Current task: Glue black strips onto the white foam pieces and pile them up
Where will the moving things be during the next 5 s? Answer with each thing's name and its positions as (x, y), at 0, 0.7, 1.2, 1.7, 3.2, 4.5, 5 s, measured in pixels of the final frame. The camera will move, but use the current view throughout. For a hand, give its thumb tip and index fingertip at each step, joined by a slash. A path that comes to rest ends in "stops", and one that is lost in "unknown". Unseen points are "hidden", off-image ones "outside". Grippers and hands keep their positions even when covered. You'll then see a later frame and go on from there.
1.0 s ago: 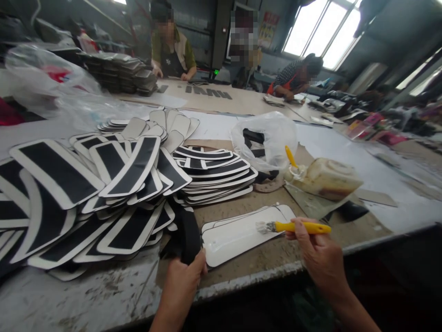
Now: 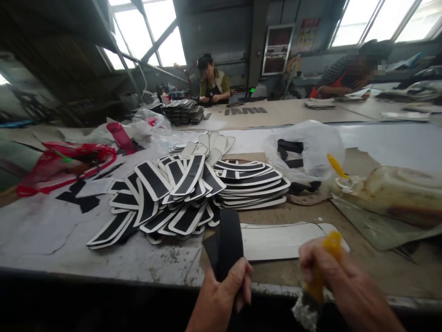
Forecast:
yellow-handled glue brush: (349, 263) (317, 298) (312, 260) (308, 231) (289, 236) (307, 232) (335, 227)
bunch of black strips: (227, 244) (261, 275) (230, 264) (206, 255) (225, 229) hidden hidden
white foam piece: (283, 242) (283, 242) (283, 242) (283, 242) (283, 242) (283, 242) (272, 242)
black strip: hidden (284, 266) (291, 257) (297, 249) (274, 247) (262, 254) (264, 251)
left hand: (245, 255)/(250, 272) (283, 296)/(292, 325) unknown

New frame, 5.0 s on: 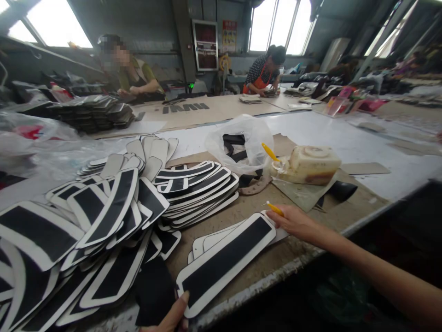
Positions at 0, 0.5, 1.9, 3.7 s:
yellow-handled glue brush: (278, 211) (288, 221) (293, 247) hidden
bunch of black strips: hidden (149, 304) (143, 316) outside
white foam piece: (227, 263) (233, 278) (228, 278) (119, 223)
black strip: (227, 263) (241, 258) (238, 263) (129, 220)
right hand: (266, 212)/(274, 222) (266, 228)/(284, 236) (269, 234)/(286, 253) unknown

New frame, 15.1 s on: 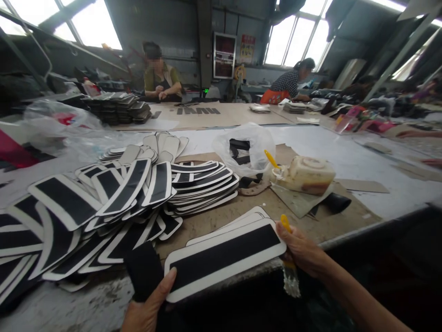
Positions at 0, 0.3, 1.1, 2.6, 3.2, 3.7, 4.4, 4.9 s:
yellow-handled glue brush: (288, 251) (281, 240) (252, 227) (222, 241) (236, 228) (260, 219) (271, 226) (309, 237)
bunch of black strips: (144, 271) (145, 273) (162, 252) (166, 256) (170, 246) (182, 238) (165, 256) (135, 268)
white foam piece: (225, 259) (236, 250) (121, 184) stops
black strip: (225, 258) (235, 249) (121, 184) stops
left hand: (175, 266)/(165, 256) (172, 277)/(171, 268) (189, 254)/(187, 276) (187, 257)/(190, 285) (193, 245)/(191, 275) (205, 247)/(200, 255) (193, 266)/(180, 248) (161, 273)/(171, 287)
right hand: (274, 222)/(273, 240) (261, 229)/(268, 237) (259, 200)/(249, 216) (220, 231)/(224, 236) (235, 220)/(237, 223) (255, 213)/(258, 218) (270, 219)/(271, 221) (292, 226)/(284, 235)

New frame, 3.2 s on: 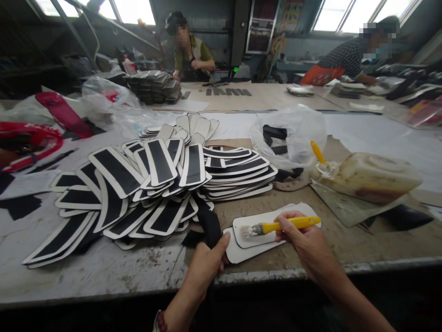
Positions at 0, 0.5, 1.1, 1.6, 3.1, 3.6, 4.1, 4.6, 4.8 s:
yellow-handled glue brush: (280, 226) (310, 222) (326, 233) (407, 266) (322, 223) (364, 257) (347, 258) (322, 258) (311, 258)
bunch of black strips: (207, 229) (217, 222) (202, 236) (181, 245) (215, 228) (204, 248) (204, 243) (207, 265) (203, 264)
white foam piece: (271, 228) (271, 228) (271, 228) (271, 228) (264, 218) (272, 252) (264, 243) (272, 258) (268, 257)
black strip: hidden hidden hidden hidden (311, 243) (336, 273) (316, 260) (311, 279) (308, 289)
left hand: (230, 232)/(227, 261) (240, 237)/(234, 242) (230, 253)/(214, 231) (205, 257)/(212, 270) (227, 231)/(225, 228) (230, 255)/(226, 282) (225, 252)/(224, 262) (230, 279)/(226, 293) (227, 277)/(222, 285)
right hand: (280, 217)/(279, 220) (305, 214)/(304, 219) (328, 225)/(324, 227) (383, 247)/(353, 250) (308, 221)/(306, 226) (333, 248)/(347, 262) (316, 241)/(326, 250) unknown

